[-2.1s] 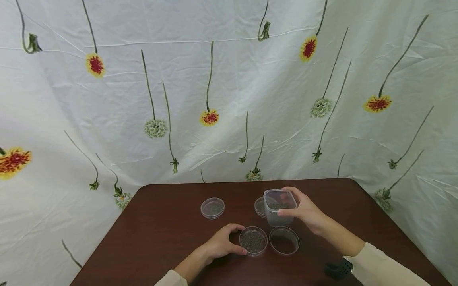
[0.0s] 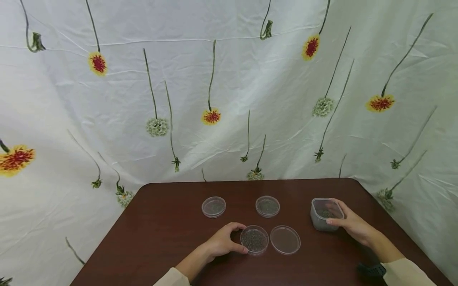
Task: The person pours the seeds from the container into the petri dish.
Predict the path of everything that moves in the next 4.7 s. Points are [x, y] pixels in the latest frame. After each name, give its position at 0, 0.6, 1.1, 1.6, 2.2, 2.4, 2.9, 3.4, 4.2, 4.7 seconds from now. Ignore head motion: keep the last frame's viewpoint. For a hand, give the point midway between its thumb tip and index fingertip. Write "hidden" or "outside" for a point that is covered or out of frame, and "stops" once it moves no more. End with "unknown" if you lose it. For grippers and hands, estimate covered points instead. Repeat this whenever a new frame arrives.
clear round petri dish lid: [285, 240] [285, 240] [285, 240] [285, 240] [285, 240] [285, 240] [283, 241] [280, 235] [256, 237] [256, 239]
right hand: [318, 208] [326, 198] [320, 190] [296, 200] [278, 228] [278, 236] [275, 241] [270, 232] [250, 233] [252, 236]

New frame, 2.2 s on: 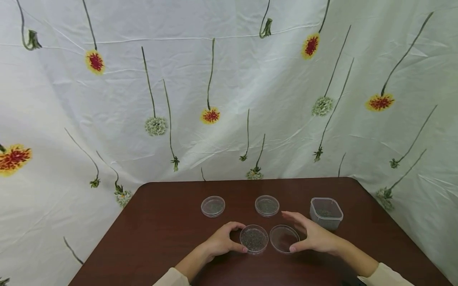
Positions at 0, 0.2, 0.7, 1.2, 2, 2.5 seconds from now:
clear round petri dish lid: [284, 239] [284, 239] [283, 240] [279, 234] [256, 236] [255, 238]
right hand: [277, 228] [277, 236] [274, 241] [269, 232] [249, 233] [251, 235]

